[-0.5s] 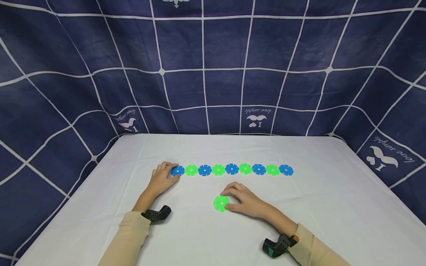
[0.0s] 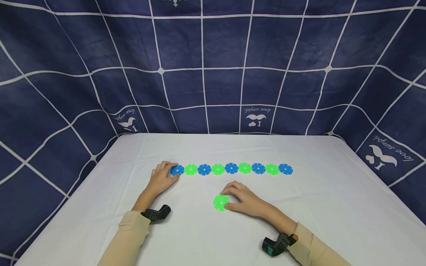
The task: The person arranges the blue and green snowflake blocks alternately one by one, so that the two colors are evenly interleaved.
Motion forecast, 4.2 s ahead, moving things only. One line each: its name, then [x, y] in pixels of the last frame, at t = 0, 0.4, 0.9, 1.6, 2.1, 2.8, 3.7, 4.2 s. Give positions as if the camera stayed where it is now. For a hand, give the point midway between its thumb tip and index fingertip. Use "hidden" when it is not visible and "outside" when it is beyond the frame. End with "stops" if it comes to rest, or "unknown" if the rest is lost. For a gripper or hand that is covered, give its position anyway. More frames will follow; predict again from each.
green snowflake block: [221, 202] [221, 202] [221, 203] [223, 201] [226, 201] [235, 196] [266, 170] [292, 162]
right hand: [220, 203] [220, 204] [220, 204] [222, 202] [225, 202] [233, 195] [266, 167] [292, 159]

